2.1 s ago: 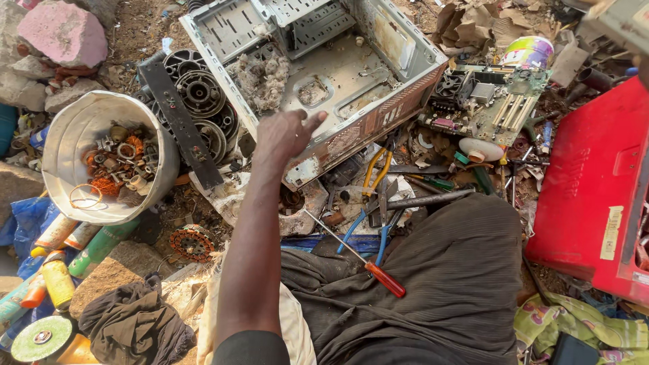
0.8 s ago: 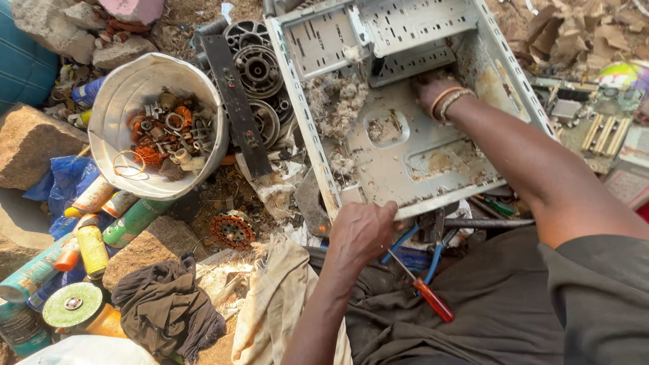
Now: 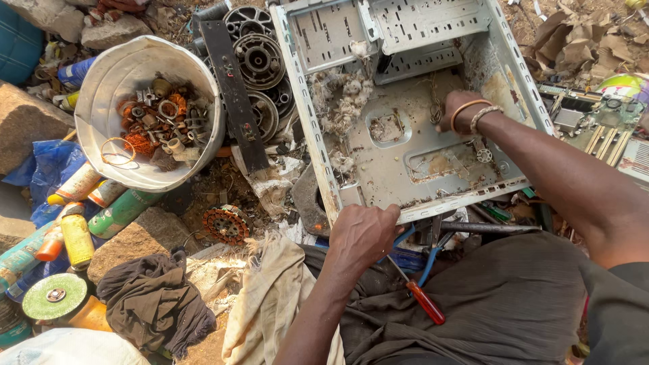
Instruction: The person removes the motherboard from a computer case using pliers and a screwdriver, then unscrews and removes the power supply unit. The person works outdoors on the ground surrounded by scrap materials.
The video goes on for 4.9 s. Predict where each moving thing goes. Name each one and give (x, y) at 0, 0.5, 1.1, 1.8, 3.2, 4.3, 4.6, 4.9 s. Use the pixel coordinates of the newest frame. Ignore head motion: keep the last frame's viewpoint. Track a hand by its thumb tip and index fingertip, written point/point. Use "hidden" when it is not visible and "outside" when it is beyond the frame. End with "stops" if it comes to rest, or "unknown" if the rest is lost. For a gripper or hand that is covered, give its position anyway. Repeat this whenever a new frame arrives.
open grey metal computer case: (408, 106) (416, 118) (414, 238) (421, 189) (456, 211) (498, 235) (480, 229) (461, 207)
thin twisted wire bundle: (436, 106) (419, 102) (317, 274) hidden hidden hidden hidden hidden
left hand: (402, 228)/(383, 224) (404, 224)/(380, 215) (302, 325)/(300, 296) outside (417, 274)/(395, 265) (457, 285)/(429, 272) (425, 320)/(414, 268) (385, 286)/(381, 231)
right hand: (441, 127)/(459, 120) (436, 127)/(435, 114) (364, 347)/(350, 337) (405, 225)/(422, 198) (430, 269)/(455, 241) (472, 231)/(482, 220) (479, 240)/(553, 221) (468, 232)/(531, 211)

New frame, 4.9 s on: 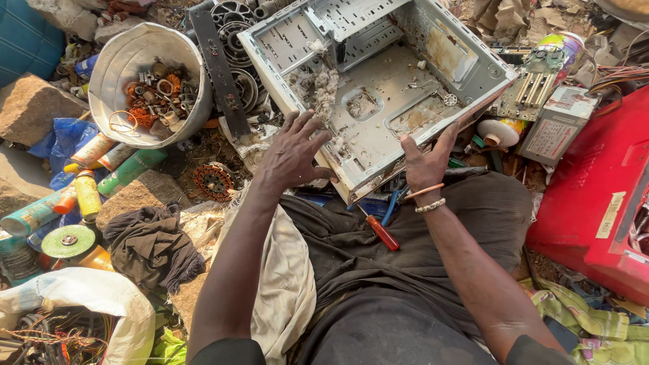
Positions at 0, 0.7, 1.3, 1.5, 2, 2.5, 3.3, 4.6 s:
open grey metal computer case: (377, 86) (363, 95) (380, 81) (380, 73) (403, 66) (397, 69) (372, 71) (362, 85)
red-handled screwdriver: (370, 219) (370, 219) (399, 220) (479, 201) (530, 237) hidden hidden hidden
long green-handled screwdriver: hidden hidden (498, 164) (498, 164) (498, 164) (498, 164) (611, 155) (417, 204)
left hand: (334, 182)/(330, 136) (342, 171)/(332, 125) (381, 177)/(365, 166) (384, 172)/(366, 164) (389, 164)/(370, 158) (390, 166)/(372, 162) (392, 154)/(394, 140) (371, 180)/(361, 171)
right hand: (404, 139)/(456, 122) (424, 136)/(445, 128) (411, 232)/(405, 217) (496, 214)/(494, 199) (523, 259)/(535, 251) (509, 180)/(510, 174) outside/(634, 164) (409, 193)/(421, 191)

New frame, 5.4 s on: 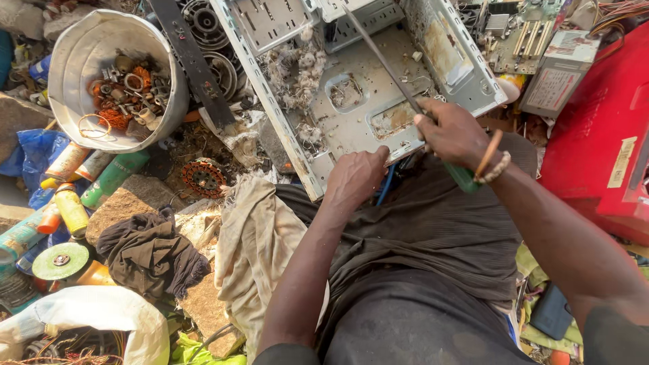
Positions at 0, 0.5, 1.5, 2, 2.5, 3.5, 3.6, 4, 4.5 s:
open grey metal computer case: (360, 76) (360, 78) (347, 75) (344, 69) (345, 63) (341, 54) (342, 64) (337, 58) (344, 46)
long green-handled screwdriver: (421, 114) (441, 81) (379, 10) (435, 76) (368, 44) outside outside outside (430, 34)
left hand: (383, 170)/(378, 165) (378, 165)/(380, 163) (377, 160)/(375, 161) (367, 162)/(366, 162) (393, 147)/(380, 134) (371, 141)/(368, 142) (372, 142)/(369, 142) (370, 145)/(368, 146) (366, 132)/(365, 132)
right hand: (419, 121)/(417, 110) (449, 91)/(450, 83) (406, 10)/(402, 2) (447, 93)/(453, 88) (376, 68)/(378, 47) outside outside outside outside

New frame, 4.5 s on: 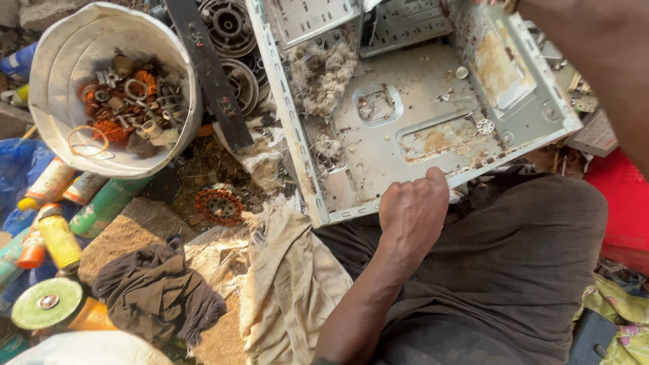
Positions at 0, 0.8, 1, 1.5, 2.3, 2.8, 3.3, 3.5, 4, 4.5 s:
open grey metal computer case: (406, 96) (424, 118) (432, 112) (447, 103) (453, 116) (458, 112) (449, 114) (443, 116) (416, 121) (444, 101)
long green-handled screwdriver: (513, 98) (643, 189) (617, 227) hidden hidden hidden hidden hidden hidden hidden
left hand: (424, 191)/(425, 193) (428, 227)/(394, 219) (445, 219)/(411, 216) (492, 211)/(453, 204) (281, 128)/(271, 96) (283, 138)/(270, 105) (275, 139)/(264, 107) (275, 141)/(264, 111) (265, 163)/(246, 140) (333, 196)/(324, 183)
right hand: (420, 16)/(445, 13) outside (636, 256)/(637, 260) (477, 112)/(478, 98) (377, 84)/(371, 83) (378, 86)/(374, 92) (404, 117)/(407, 97) (522, 152)/(579, 123) (510, 166)/(550, 121) (393, 199)/(395, 153)

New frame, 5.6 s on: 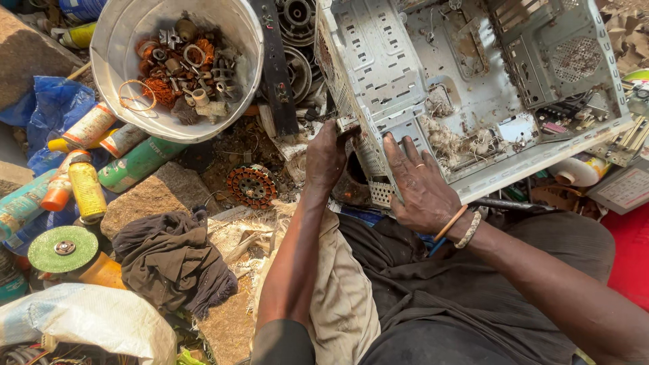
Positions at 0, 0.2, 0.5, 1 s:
open grey metal computer case: (472, 91) (474, 98) (474, 110) (488, 143)
left hand: (347, 129)/(337, 117) (347, 135)/(339, 110) (362, 151)/(370, 87) (398, 163)/(366, 122)
right hand: (393, 191)/(391, 132) (399, 194)/(394, 137) (410, 206)/(395, 152) (476, 215)/(450, 183)

